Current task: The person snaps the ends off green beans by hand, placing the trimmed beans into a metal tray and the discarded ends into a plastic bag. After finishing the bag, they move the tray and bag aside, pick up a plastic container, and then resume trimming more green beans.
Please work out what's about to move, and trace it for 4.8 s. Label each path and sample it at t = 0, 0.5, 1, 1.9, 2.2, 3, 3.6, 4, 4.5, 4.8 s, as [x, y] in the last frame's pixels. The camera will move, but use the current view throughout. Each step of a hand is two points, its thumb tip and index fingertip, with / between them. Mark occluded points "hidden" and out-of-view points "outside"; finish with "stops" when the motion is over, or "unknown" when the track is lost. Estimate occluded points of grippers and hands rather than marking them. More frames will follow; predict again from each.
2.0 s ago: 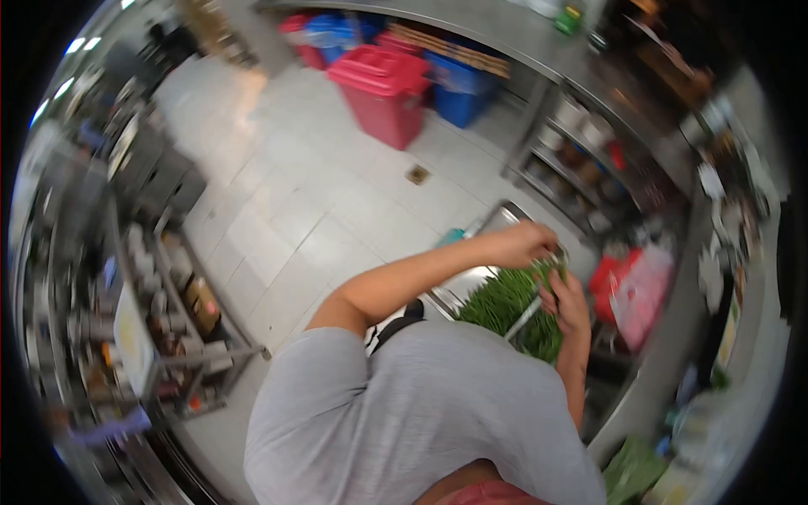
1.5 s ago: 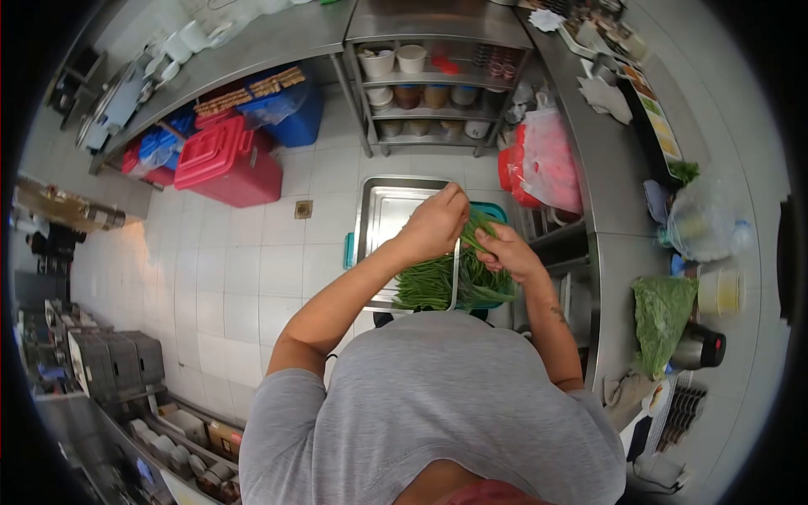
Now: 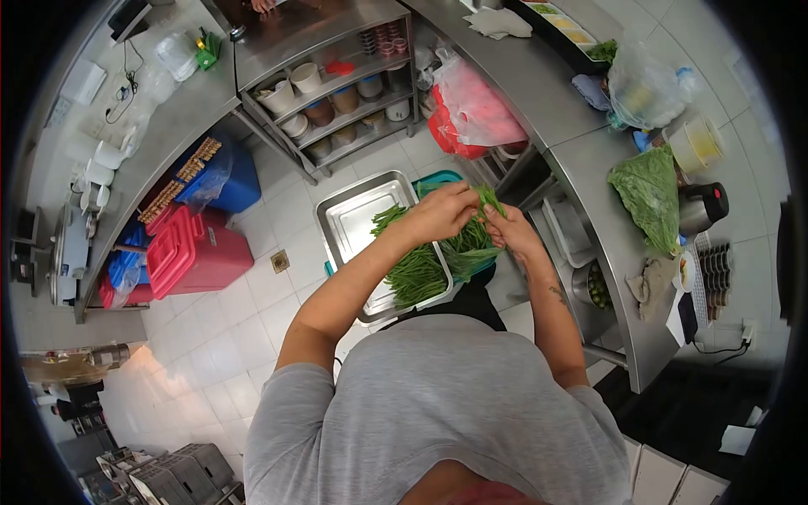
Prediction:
left hand: [471, 213]/[473, 205] [460, 191]/[462, 188] [486, 198]/[482, 204] [475, 196]/[475, 191] [477, 194]/[476, 186] [474, 204]/[474, 192] [492, 206]/[488, 210] [480, 211]/[487, 202] [475, 187]/[471, 182] [469, 186]/[466, 185]
right hand: [487, 206]/[483, 221] [487, 203]/[482, 216] [486, 198]/[482, 202] [489, 201]/[485, 206] [484, 208]/[487, 201] [490, 216]/[492, 210] [490, 213]/[492, 203] [491, 223]/[493, 218] [489, 212]/[496, 206] [488, 204]/[494, 200]

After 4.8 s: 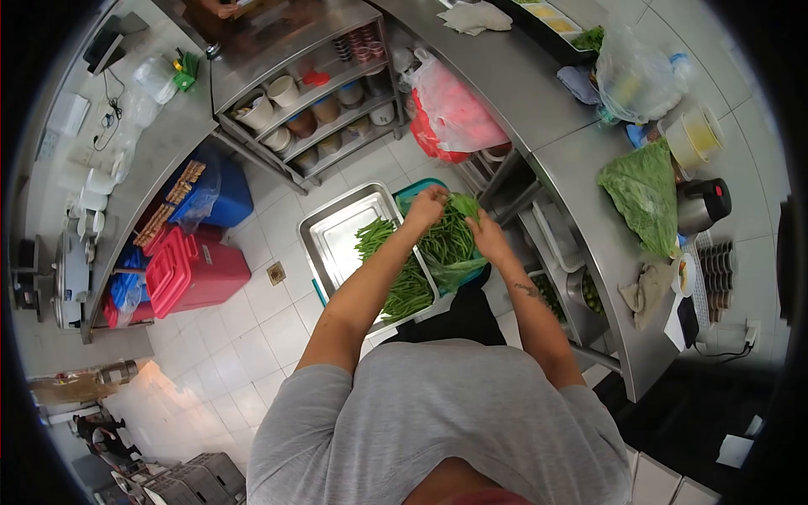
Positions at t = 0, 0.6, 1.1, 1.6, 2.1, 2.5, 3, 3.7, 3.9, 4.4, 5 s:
metal tray with green beans: [366, 258] [366, 258] [364, 260] [365, 258] [365, 258] [369, 261] [360, 265] [278, 257] [231, 249] [163, 229] [150, 187]
green plastic bag of beans: [451, 241] [449, 241] [442, 231] [447, 236] [457, 236] [457, 242] [451, 257] [415, 236] [338, 235] [222, 192] [182, 114]
left hand: [447, 198]/[445, 197] [437, 213]/[436, 215] [353, 282]/[356, 291] [391, 219]/[378, 205] [439, 241]/[439, 234] [342, 310]/[328, 313] [337, 326]/[337, 322] [261, 326]/[258, 321] [214, 317]/[212, 313] [163, 285]/[163, 284] [141, 233]/[143, 232]
right hand: [467, 218]/[475, 211] [441, 232]/[444, 225] [374, 256]/[374, 237] [468, 274]/[463, 262] [441, 240]/[434, 222] [440, 236]/[438, 227] [445, 238]/[447, 238] [397, 215]/[397, 209] [312, 209]/[313, 208] [185, 169]/[188, 175] [154, 102]/[158, 104]

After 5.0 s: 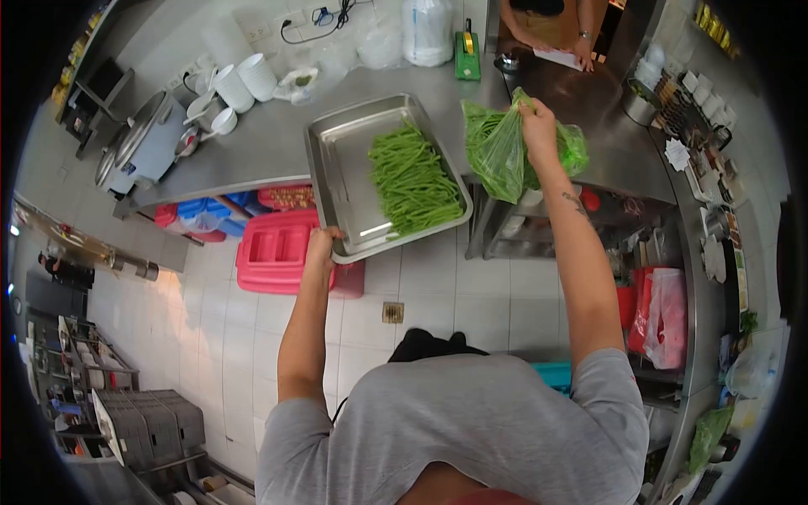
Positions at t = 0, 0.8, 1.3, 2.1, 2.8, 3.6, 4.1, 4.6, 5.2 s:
metal tray with green beans: [386, 177] [394, 133] [389, 152] [399, 135] [399, 135] [399, 135] [399, 135] [399, 135] [376, 134]
green plastic bag of beans: [519, 148] [492, 118] [502, 119] [502, 119] [502, 119] [502, 119] [502, 119] [502, 119] [465, 109]
teal lidded plastic container: [553, 379] [553, 379] [553, 379] [560, 405] [562, 406] [588, 437] [609, 431] [609, 431] hidden
left hand: [341, 233]/[344, 233] [379, 89]/[384, 87] [398, 97]/[396, 94] [516, 351]/[515, 348] [516, 363]/[517, 345] [543, 414]/[546, 396] [546, 388]/[538, 382] [494, 179]/[499, 169] [399, 172]/[410, 161]
right hand: [521, 104]/[517, 110] [488, 92]/[490, 87] [554, 315]/[562, 306] [511, 449]/[513, 451] [510, 445]/[509, 452] [532, 472]/[529, 475] [522, 430]/[522, 428] [562, 186]/[567, 182] [483, 97]/[498, 99]

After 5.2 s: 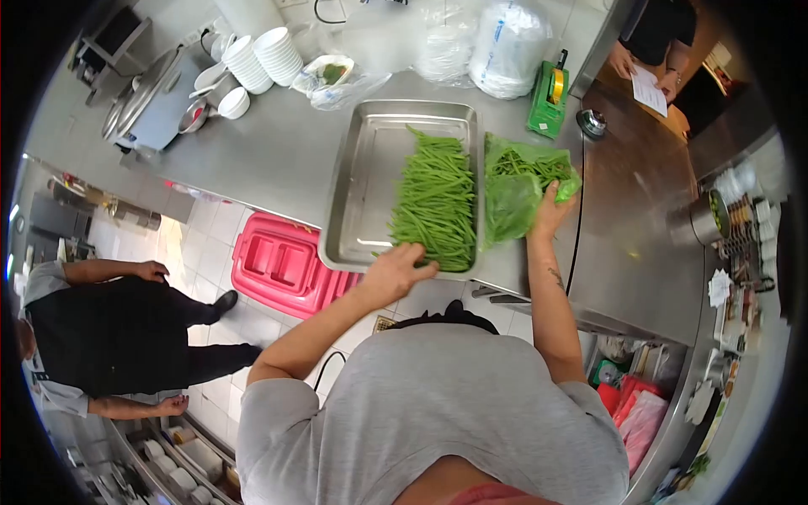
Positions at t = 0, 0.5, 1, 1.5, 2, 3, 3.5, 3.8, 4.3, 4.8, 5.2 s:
metal tray with green beans: [404, 188] [376, 160] stops
green plastic bag of beans: [525, 184] [504, 164] [490, 177] [502, 176] [503, 177] [510, 180] stops
single green bean: hidden hidden hidden hidden hidden hidden [517, 151] [499, 162] [488, 170] [481, 142] [484, 151]
left hand: [416, 276]/[433, 268] [496, 193]/[503, 178] [453, 246]/[459, 246] [473, 186]/[488, 177] [477, 216]/[483, 212] [474, 183]/[495, 182] [514, 155]/[520, 148] [501, 144]/[501, 149] [496, 170]/[493, 168] [487, 155]/[487, 158] [490, 158]/[492, 159]
right hand: [553, 181]/[570, 184] [524, 145]/[551, 118] [523, 111]/[529, 112] [531, 209]/[535, 203] [514, 243]/[512, 238] [517, 204]/[526, 175] [528, 192]/[533, 161] [497, 166]/[489, 163] [490, 183]/[489, 178] [567, 237]/[573, 238] [493, 163]/[488, 162]

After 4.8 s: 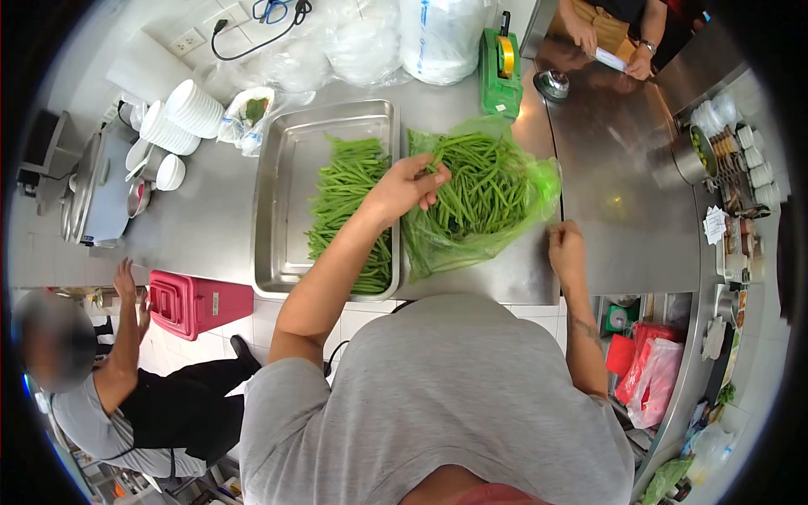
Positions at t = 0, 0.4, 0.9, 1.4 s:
single green bean: [434, 165] [441, 178] [442, 198] [458, 185]
left hand: [445, 180]/[446, 181] [450, 184]/[452, 182] [439, 198]/[436, 186] [438, 189]/[437, 184]
right hand: [552, 229]/[558, 228] [454, 192]/[448, 190] [448, 186]/[438, 189] [458, 193]/[455, 204]

